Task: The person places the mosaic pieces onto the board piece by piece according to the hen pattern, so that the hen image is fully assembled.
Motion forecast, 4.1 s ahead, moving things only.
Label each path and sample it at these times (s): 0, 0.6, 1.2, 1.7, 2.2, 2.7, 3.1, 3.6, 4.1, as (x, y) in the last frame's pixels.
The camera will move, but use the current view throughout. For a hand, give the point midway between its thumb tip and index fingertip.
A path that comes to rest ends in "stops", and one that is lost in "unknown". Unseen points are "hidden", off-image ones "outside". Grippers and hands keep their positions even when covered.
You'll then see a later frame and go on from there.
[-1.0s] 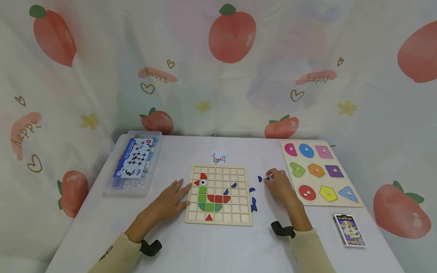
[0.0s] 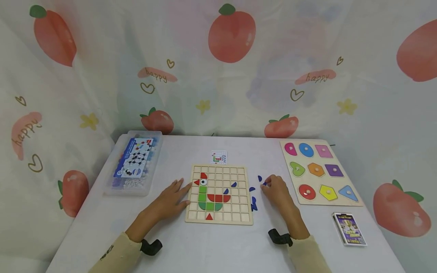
blue semicircle mosaic piece: (266, 184) (238, 190) (234, 193) stops
blue semicircle mosaic piece: (259, 178) (259, 178) (259, 178) (260, 178) (260, 177) (258, 181) (256, 185) (239, 198) (236, 199)
right hand: (271, 185) (244, 191) (242, 191) (260, 179) (267, 179) (265, 183) (260, 187) (244, 199) (242, 200)

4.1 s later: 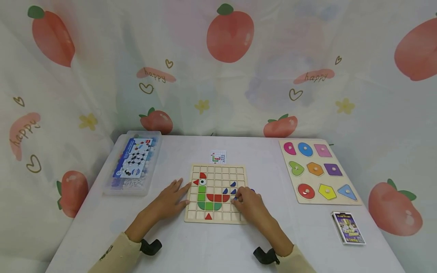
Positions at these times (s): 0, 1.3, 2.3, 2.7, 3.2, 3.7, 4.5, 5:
blue semicircle mosaic piece: (252, 190) (252, 187) (259, 182) (251, 179) (241, 183) stops
right hand: (241, 199) (261, 187) (266, 183) (259, 181) (249, 184) (249, 186) (262, 195) (265, 196)

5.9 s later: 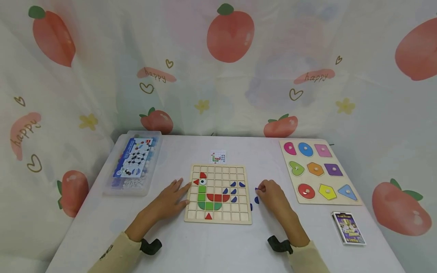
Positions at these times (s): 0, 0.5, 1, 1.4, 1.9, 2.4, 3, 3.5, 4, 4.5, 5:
blue semicircle mosaic piece: (258, 189) (249, 188) (243, 190) stops
blue semicircle mosaic piece: (257, 200) hidden hidden hidden hidden (257, 200) (263, 197) (264, 196) (264, 194) (259, 192) (248, 194)
right hand: (265, 191) (257, 189) (250, 192) (249, 193) (258, 192) (261, 202) (269, 199) (271, 194) (272, 198) (266, 194) (254, 196)

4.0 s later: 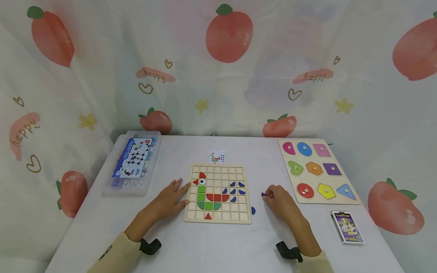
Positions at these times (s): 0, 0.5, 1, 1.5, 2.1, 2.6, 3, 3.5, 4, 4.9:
blue semicircle mosaic piece: (264, 194) (258, 192) (247, 194) (243, 198) stops
blue semicircle mosaic piece: (253, 211) (253, 211) (253, 211) (253, 211) (253, 211) (253, 211) (255, 208) (259, 206) (260, 204) hidden
right hand: (272, 197) (266, 193) (254, 196) (250, 200) (250, 202) (257, 200) (260, 208) (263, 208) (268, 205) unknown

